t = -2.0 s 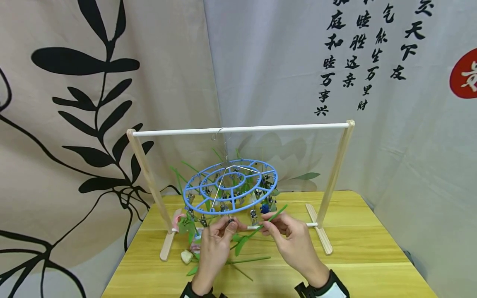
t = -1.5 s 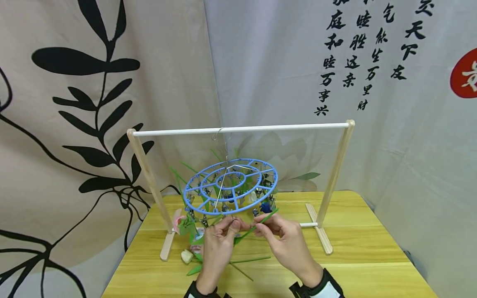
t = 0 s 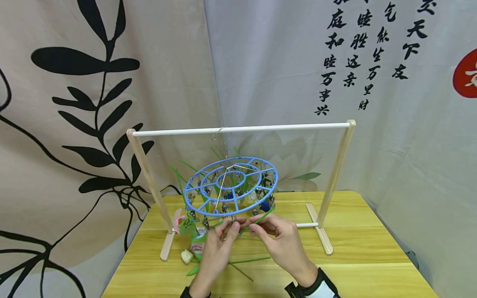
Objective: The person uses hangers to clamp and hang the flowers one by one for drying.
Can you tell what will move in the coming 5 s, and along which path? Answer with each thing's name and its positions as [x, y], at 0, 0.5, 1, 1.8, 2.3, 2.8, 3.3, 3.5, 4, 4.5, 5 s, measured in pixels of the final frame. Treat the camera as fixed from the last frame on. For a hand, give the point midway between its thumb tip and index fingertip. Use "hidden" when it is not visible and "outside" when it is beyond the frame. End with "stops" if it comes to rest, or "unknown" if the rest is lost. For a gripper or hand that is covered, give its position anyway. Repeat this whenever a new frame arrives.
pink tulip: [240, 232] [233, 235] [227, 235] [210, 235] [201, 234] [212, 234] stops
white iris flower: hidden hidden [243, 239] [243, 239] [243, 239] [243, 239] [243, 239] [243, 239] [244, 242] [244, 238] [247, 247]
left hand: [240, 221] [232, 220] [224, 219] [204, 219] [197, 218] [190, 235] [222, 258] [232, 259] [245, 256] [244, 247] [245, 245]
right hand: [247, 225] [250, 228] [259, 245] [256, 256] [255, 262] [252, 265] [247, 254] [258, 243] [261, 245] [266, 244] [268, 245]

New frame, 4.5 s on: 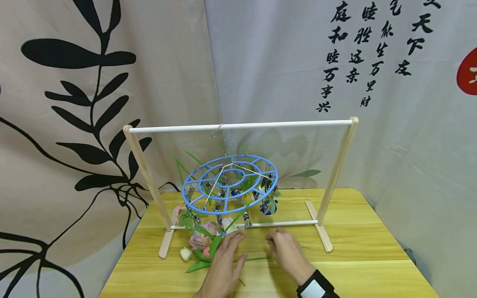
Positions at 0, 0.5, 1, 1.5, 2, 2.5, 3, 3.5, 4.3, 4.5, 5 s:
white iris flower: [244, 236] [248, 245] [253, 249] [257, 248] [260, 249] [261, 248] [259, 247] [251, 242] [245, 239] [243, 236] [240, 231]
left hand: [245, 245] [245, 243] [248, 249] [247, 250] [250, 251] [245, 242] [238, 219] [244, 216] [242, 217] [239, 216] [239, 216]
right hand: [266, 242] [269, 243] [271, 244] [268, 245] [271, 235] [271, 234] [265, 226] [257, 220] [255, 220] stops

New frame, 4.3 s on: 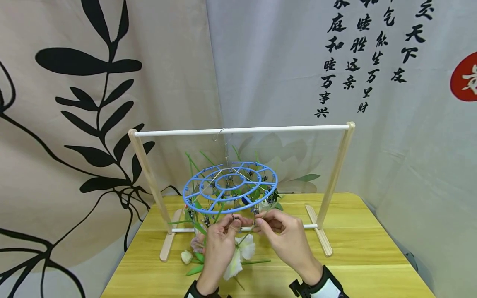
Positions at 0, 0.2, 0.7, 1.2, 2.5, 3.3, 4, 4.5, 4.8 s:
white iris flower: [244, 238] [242, 235] [238, 229] [236, 227] [231, 231] [241, 231] stops
cream tulip: [242, 264] [242, 264] [242, 264] [242, 264] [242, 264] [225, 266] [227, 267] [238, 274] [242, 278]
left hand: [242, 219] [239, 218] [238, 218] [239, 216] [226, 220] [223, 251] [241, 275] [234, 276] [238, 281]
right hand: [255, 221] [255, 220] [252, 219] [251, 220] [256, 236] [253, 262] [261, 269] [274, 271] [277, 269]

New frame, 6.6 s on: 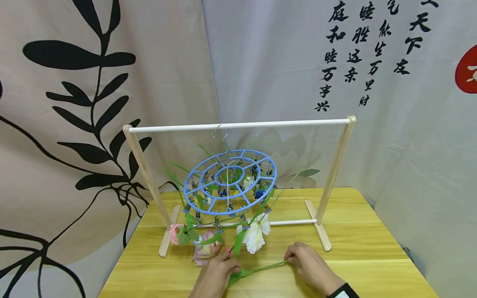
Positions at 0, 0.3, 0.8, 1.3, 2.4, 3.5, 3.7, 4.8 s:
pale pink iris flower: [208, 252] [201, 255] [193, 257] [190, 268] [252, 252] [258, 254] [264, 251] [279, 249]
left hand: [238, 269] [227, 261] [221, 257] [231, 261] [247, 249] [231, 217] [225, 216] [184, 203]
right hand: [283, 262] [285, 260] [284, 259] [276, 252] [259, 244] [293, 223] [298, 219] [315, 215]

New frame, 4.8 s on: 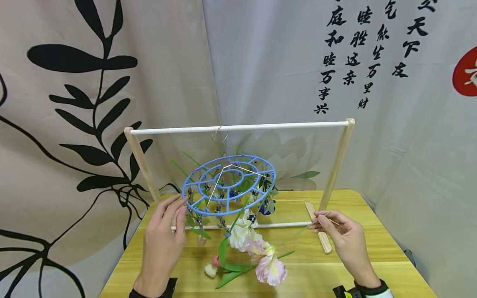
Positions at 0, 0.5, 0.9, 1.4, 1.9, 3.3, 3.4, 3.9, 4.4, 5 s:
pale pink iris flower: [277, 250] [277, 250] [281, 247] [284, 243] [286, 241] [288, 247] [287, 249] [278, 250] [269, 250] [256, 252]
left hand: [184, 204] [233, 220] [231, 217] [220, 217] [207, 211] [190, 204] [190, 204] [191, 216] [228, 231] [235, 216]
right hand: [314, 217] [317, 217] [322, 215] [328, 213] [331, 212] [327, 212] [325, 212] [312, 213] [298, 212] [275, 211]

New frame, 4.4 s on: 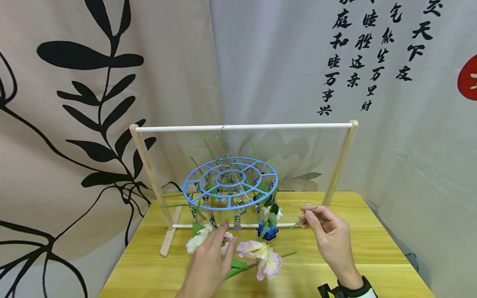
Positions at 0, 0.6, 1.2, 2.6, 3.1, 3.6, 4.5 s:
pale pink iris flower: [271, 249] [259, 250] [242, 248] [233, 239] [231, 239] [233, 237] [222, 243]
left hand: [231, 229] [238, 215] [241, 216] [237, 214] [237, 214] [237, 215] [222, 217]
right hand: [301, 212] [278, 210] [260, 211] [256, 211] [255, 211] [254, 211] [269, 235]

